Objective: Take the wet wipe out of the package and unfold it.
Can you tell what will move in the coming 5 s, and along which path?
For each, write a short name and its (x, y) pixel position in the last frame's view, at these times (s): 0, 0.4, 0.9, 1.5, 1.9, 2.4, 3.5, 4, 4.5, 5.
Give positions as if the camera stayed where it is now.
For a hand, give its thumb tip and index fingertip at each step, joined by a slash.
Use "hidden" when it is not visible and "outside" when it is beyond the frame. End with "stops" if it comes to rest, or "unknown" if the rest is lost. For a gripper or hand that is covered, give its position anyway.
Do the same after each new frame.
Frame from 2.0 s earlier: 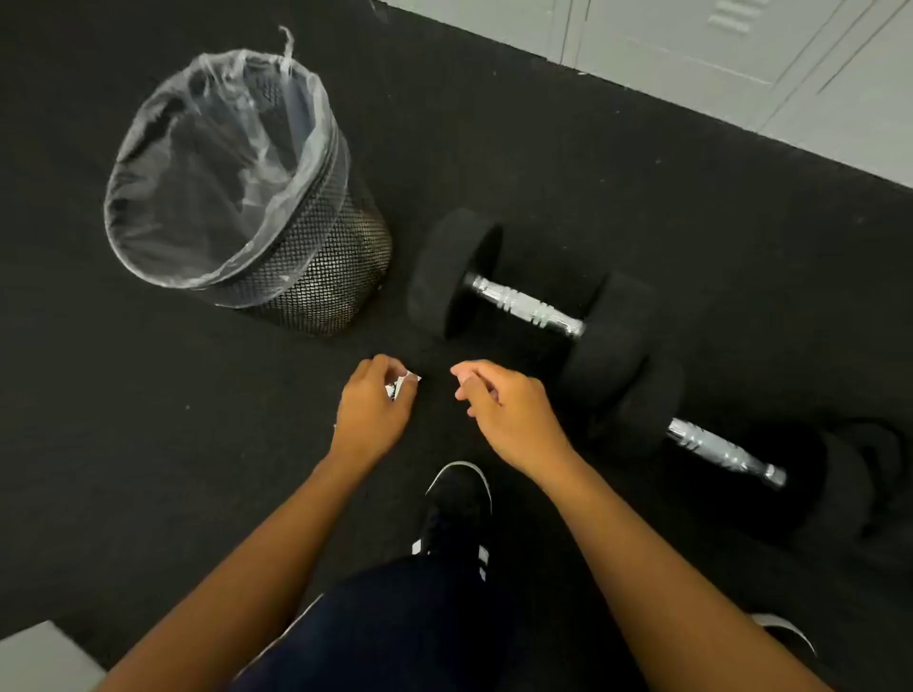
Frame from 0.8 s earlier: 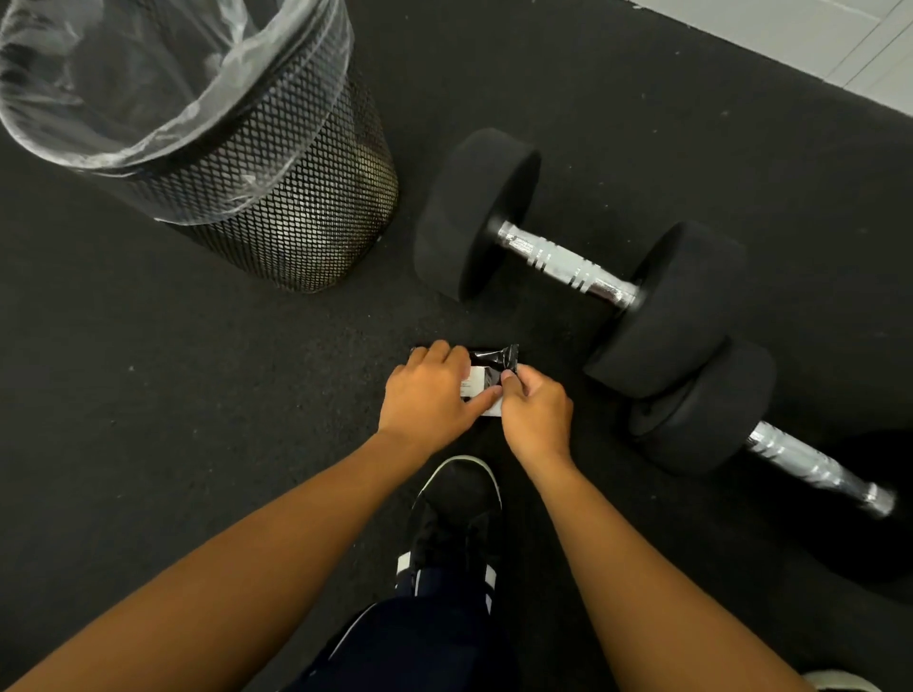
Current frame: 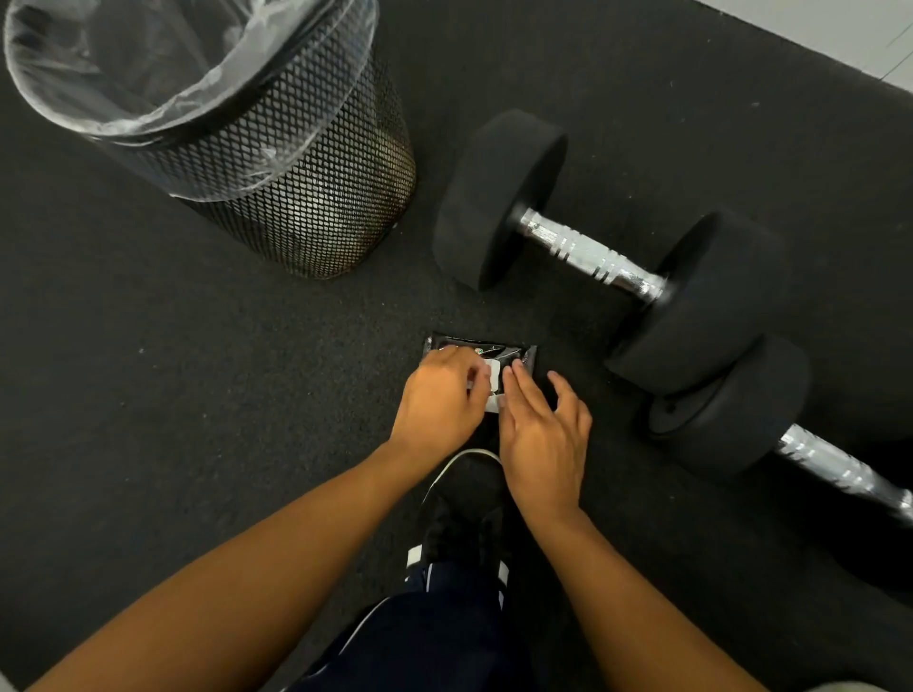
black and white wet wipe package: (482, 371) (477, 374) (471, 373) (466, 374) (468, 376) (459, 380) (469, 371) (386, 363) (374, 366) (374, 366)
white wet wipe: hidden (470, 373) (470, 373) (461, 371) (464, 372) (469, 368) (549, 394) (488, 400) (476, 378) (466, 375)
left hand: (482, 367)/(479, 376) (423, 360)/(432, 372) (440, 367)/(445, 376) (438, 361)/(441, 374) (434, 356)/(438, 370) (432, 357)/(435, 373) (484, 399)/(488, 370) (388, 360)/(362, 323) (466, 369)/(474, 338) (451, 364)/(458, 358)
right hand: (507, 405)/(516, 373) (505, 404)/(513, 374) (477, 381)/(484, 369) (483, 377)/(481, 369) (487, 366)/(483, 364) (488, 351)/(477, 353) (510, 363)/(504, 366) (510, 356)/(498, 346) (498, 332)/(511, 305) (506, 343)/(517, 305)

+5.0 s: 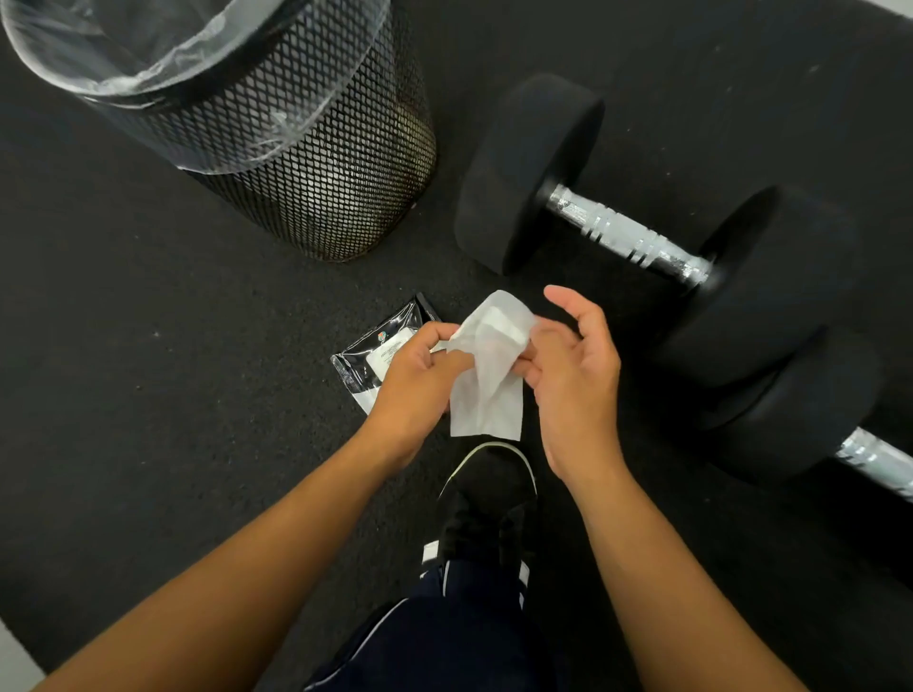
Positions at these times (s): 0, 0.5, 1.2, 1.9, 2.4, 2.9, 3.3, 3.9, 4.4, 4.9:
white wet wipe: (489, 364) (486, 371) (484, 366) (481, 381) (482, 390) (472, 399) (497, 392) (497, 393) (522, 388) (626, 351)
left hand: (472, 352)/(480, 347) (470, 335)/(481, 350) (471, 337)/(483, 371) (480, 336)/(485, 381) (491, 369)/(503, 356) (472, 362)/(496, 351) (476, 361)/(496, 352) (457, 362)/(486, 377) (516, 382)/(527, 332) (603, 324)/(627, 310)
right hand: (533, 331)/(545, 289) (516, 338)/(533, 320) (514, 356)/(510, 344) (533, 333)/(526, 305) (530, 355)/(558, 326) (491, 357)/(477, 358) (511, 350)/(517, 323) (519, 366)/(523, 363) (522, 375)/(515, 341) (657, 347)/(624, 322)

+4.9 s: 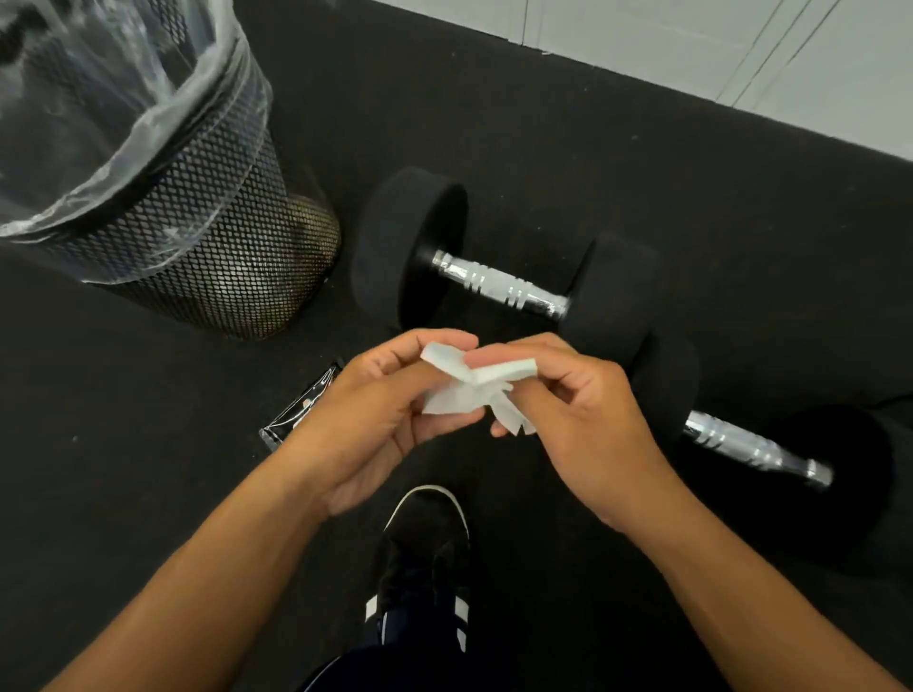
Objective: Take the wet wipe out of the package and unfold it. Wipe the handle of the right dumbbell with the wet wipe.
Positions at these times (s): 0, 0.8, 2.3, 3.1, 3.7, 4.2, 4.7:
white wet wipe: (478, 385) (766, 394) outside outside outside outside outside
left hand: (453, 366)/(477, 351) (760, 343)/(764, 351) outside outside outside outside outside
right hand: (504, 377)/(468, 362) (814, 361)/(771, 346) outside outside outside outside outside

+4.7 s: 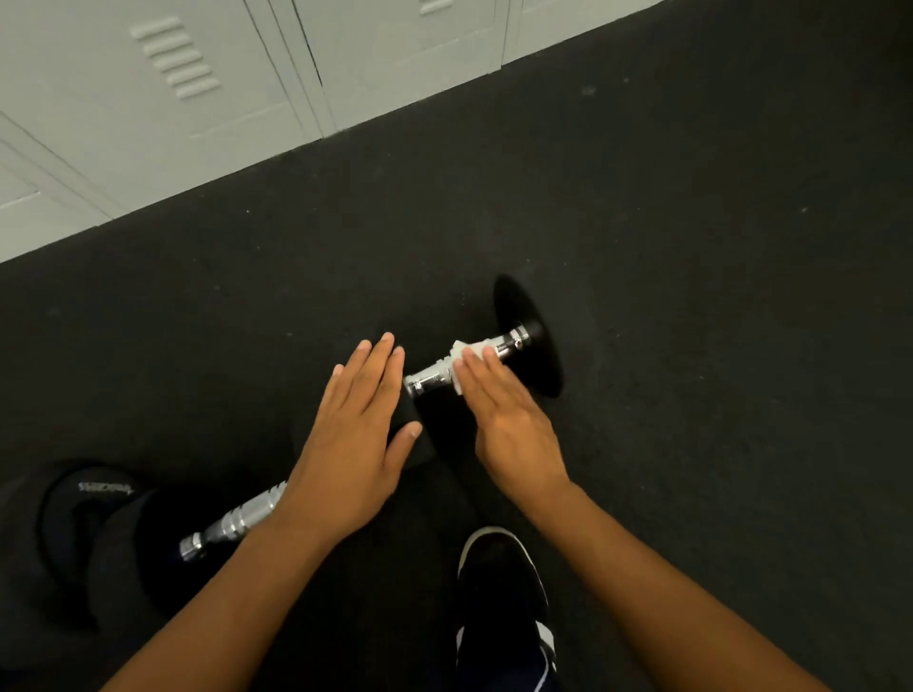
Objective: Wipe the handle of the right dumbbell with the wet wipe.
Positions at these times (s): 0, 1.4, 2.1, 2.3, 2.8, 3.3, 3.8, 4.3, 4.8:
white wet wipe: (469, 358) (493, 339) (431, 365) (471, 345) (462, 350) (491, 395) (458, 401) (449, 317) hidden
left hand: (416, 421)/(396, 341) (413, 423)/(395, 342) (413, 422)/(395, 346) (414, 421)/(395, 344) (414, 423)/(396, 347) (411, 422)/(394, 347) (400, 351)/(411, 315) (439, 318)/(444, 307) (480, 365)/(478, 352)
right hand: (491, 412)/(465, 357) (513, 390)/(488, 335) (449, 414)/(426, 369) (494, 394)/(466, 344) (485, 403)/(456, 353) (497, 417)/(504, 388) (477, 413)/(460, 384) (512, 347)/(502, 304) (527, 325)/(517, 292)

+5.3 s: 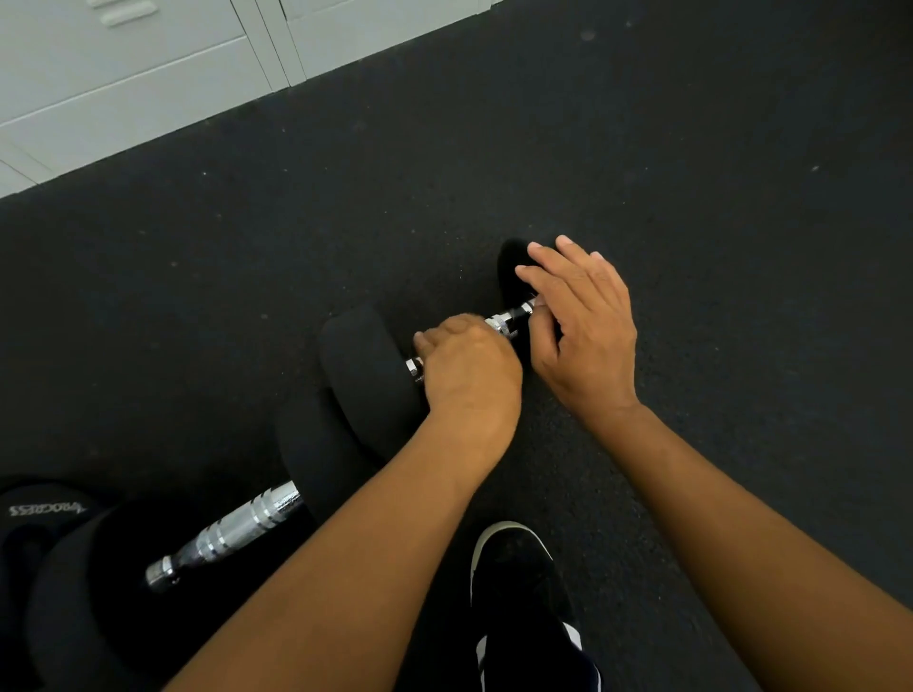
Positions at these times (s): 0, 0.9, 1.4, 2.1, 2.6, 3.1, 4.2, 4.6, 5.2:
white wet wipe: hidden (477, 313) (463, 323) (443, 336) hidden hidden hidden (517, 321) (514, 366)
left hand: (476, 349)/(451, 323) (481, 348)/(460, 298) (509, 344)/(507, 288) (471, 390)/(451, 349) (513, 346)/(501, 287) (513, 335)/(493, 277) (521, 324)/(507, 284) (494, 357)/(510, 294) (468, 404)/(495, 356)
right hand: (550, 293)/(532, 262) (561, 289)/(535, 264) (558, 289)/(534, 269) (561, 294)/(533, 275) (557, 288)/(532, 269) (556, 285)/(531, 267) (565, 293)/(532, 274) (590, 344)/(563, 304) (526, 373)/(505, 353)

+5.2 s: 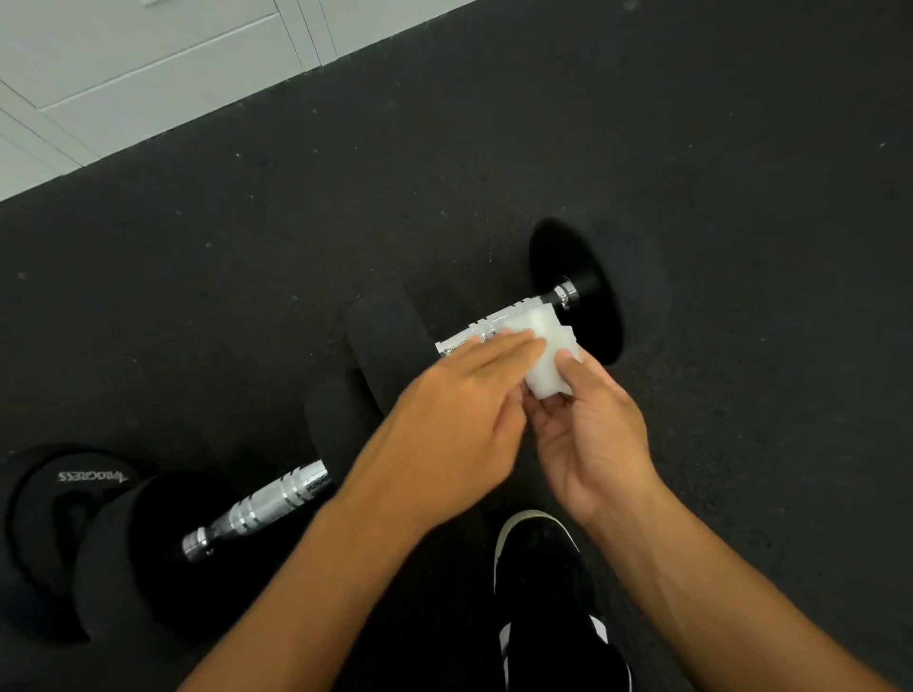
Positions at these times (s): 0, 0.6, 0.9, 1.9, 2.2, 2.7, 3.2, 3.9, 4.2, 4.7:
white wet wipe: (546, 350) (539, 315) (539, 313) (520, 326) (487, 341) (464, 345) (500, 360) (502, 319) (503, 304) (500, 305)
left hand: (499, 388)/(527, 338) (443, 352)/(402, 289) (441, 354)/(404, 290) (439, 352)/(404, 294) stops
right hand: (558, 358)/(537, 337) (547, 344)/(542, 315) (549, 338)/(540, 312) (528, 345)/(517, 311) (500, 364)/(486, 331) (478, 369)/(459, 341) (518, 383)/(503, 338) (440, 361)/(433, 334) (541, 325)/(512, 283) (531, 331)/(506, 279)

